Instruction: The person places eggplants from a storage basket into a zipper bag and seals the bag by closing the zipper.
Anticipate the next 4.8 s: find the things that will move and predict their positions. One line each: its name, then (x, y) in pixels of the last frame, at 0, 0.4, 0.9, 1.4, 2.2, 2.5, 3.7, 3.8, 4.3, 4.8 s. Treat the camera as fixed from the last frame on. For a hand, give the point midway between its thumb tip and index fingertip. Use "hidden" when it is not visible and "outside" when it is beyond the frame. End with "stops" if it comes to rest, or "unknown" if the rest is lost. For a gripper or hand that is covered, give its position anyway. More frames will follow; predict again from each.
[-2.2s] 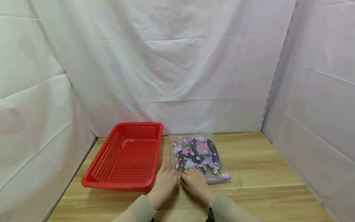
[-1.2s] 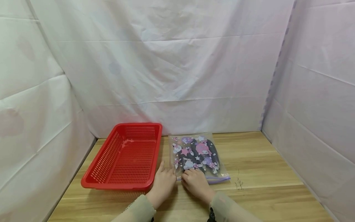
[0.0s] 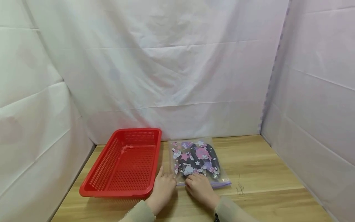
right hand: (187, 186) (187, 186) (188, 186) (189, 186) (191, 185) (192, 186) (194, 185) stops

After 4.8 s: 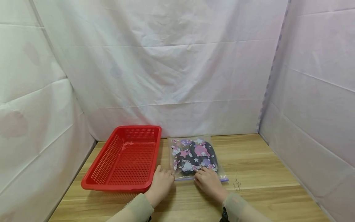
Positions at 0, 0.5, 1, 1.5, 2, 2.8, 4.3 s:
right hand: (195, 180) (196, 180) (196, 180) (197, 180) (199, 180) (201, 180) (205, 180)

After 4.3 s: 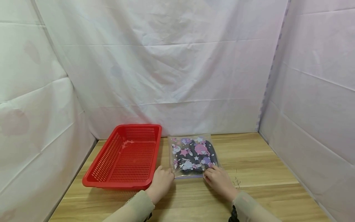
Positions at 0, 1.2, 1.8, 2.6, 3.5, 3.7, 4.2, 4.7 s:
right hand: (205, 178) (204, 179) (206, 179) (211, 180) (215, 179) (215, 180) (218, 180) (221, 181)

